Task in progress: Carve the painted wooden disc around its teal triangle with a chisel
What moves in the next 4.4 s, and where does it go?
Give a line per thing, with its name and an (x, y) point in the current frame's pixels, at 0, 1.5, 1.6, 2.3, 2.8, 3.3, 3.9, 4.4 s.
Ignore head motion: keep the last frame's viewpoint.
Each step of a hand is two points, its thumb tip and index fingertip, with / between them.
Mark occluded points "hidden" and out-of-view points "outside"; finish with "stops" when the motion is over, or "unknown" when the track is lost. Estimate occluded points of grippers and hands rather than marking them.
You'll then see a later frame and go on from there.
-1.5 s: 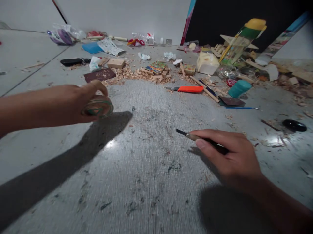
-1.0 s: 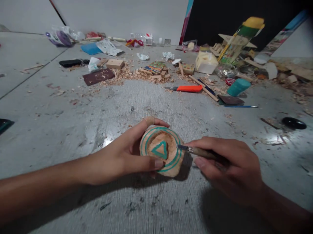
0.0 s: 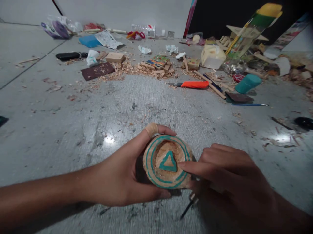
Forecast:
wooden disc with teal triangle: (168, 162) (163, 166) (162, 167) (163, 172) (163, 173) (163, 174) (161, 173) (160, 173)
wooden-handled chisel: (193, 200) (199, 181) (204, 165) (191, 168) (190, 170) (188, 174) (187, 172) (196, 173)
left hand: (176, 203)/(174, 141) (167, 197)/(173, 149) (165, 199)/(172, 150) (171, 213)/(175, 160) (167, 212)/(175, 160) (169, 215)/(174, 163) (169, 217)/(173, 160) (168, 216)/(170, 161)
right hand: (192, 181)/(184, 177) (197, 178)/(200, 179) (196, 171)/(200, 170) (197, 168)/(198, 172) (197, 169)/(209, 185) (212, 184)/(210, 199) (194, 173)/(202, 185) (198, 173)/(194, 172)

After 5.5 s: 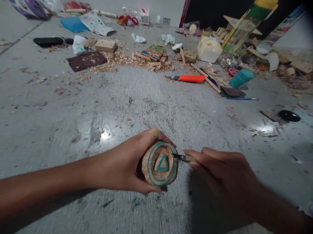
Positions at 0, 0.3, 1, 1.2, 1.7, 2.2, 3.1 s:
wooden-handled chisel: (189, 159) (186, 161) (182, 161) (183, 162) (190, 164) (193, 164) (199, 166)
left hand: (166, 197)/(171, 149) (165, 199)/(170, 149) (161, 199)/(169, 148) (163, 197)/(169, 147) (164, 202)/(168, 151) (163, 204)/(167, 153) (168, 204)/(171, 150)
right hand: (194, 164)/(184, 156) (205, 161)/(191, 158) (201, 169)/(191, 173) (191, 165)/(181, 161) (193, 166)/(190, 165) unknown

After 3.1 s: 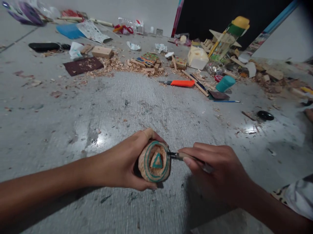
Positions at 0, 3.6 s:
wooden disc with teal triangle: (155, 162) (136, 142)
wooden-handled chisel: (189, 159) (186, 147)
left hand: (162, 193)/(164, 146) (49, 152)/(19, 124)
right hand: (185, 156)/(178, 158) (196, 148)/(192, 140)

